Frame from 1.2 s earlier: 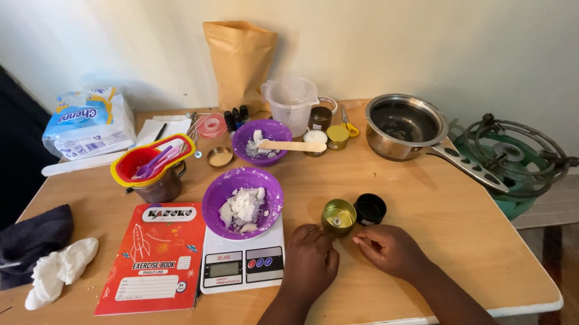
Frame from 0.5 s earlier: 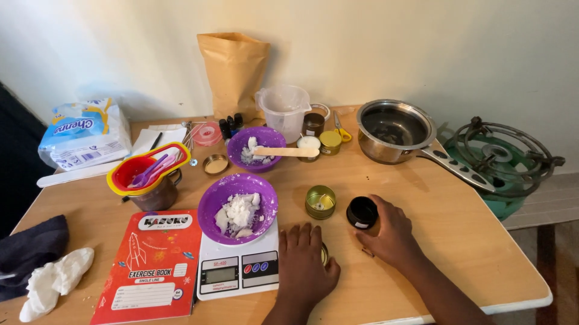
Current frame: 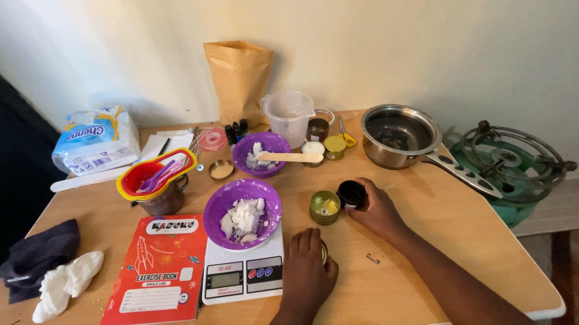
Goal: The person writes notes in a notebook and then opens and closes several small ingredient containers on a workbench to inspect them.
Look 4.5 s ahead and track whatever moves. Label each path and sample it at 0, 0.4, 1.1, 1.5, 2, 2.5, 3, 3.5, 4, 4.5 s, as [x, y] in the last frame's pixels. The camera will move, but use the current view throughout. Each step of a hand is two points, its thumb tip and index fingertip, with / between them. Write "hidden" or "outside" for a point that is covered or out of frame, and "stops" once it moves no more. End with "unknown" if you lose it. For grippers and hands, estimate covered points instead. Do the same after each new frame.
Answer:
gold candle tin with wick: [325, 207] [325, 207] [339, 207] [337, 207] [359, 187] [336, 203] [328, 206] [327, 202] stops
small black jar: [351, 194] [353, 196] [354, 206] [354, 206] [354, 206] [354, 206] [353, 203] [354, 198] [356, 199] [372, 184]
gold tin lid: hidden hidden hidden hidden [342, 237] [356, 257] stops
gold tin lid: [321, 252] hidden hidden hidden [297, 233] stops
left hand: [328, 259]/[316, 229] [317, 235]/[300, 206] [338, 231]/[309, 193] [337, 231]/[308, 192] [349, 253]/[326, 201] [354, 233]/[320, 192] [342, 219]/[317, 195] [341, 211]/[314, 187] [350, 226]/[334, 196] [345, 224]/[338, 207]
right hand: [346, 210]/[355, 182] [347, 214]/[357, 180] [336, 228]/[338, 183] [335, 229]/[334, 190] [359, 208]/[365, 172] [338, 225]/[341, 187] [340, 231]/[341, 185] [349, 211]/[355, 182] [348, 211]/[356, 182] [362, 196]/[376, 168]

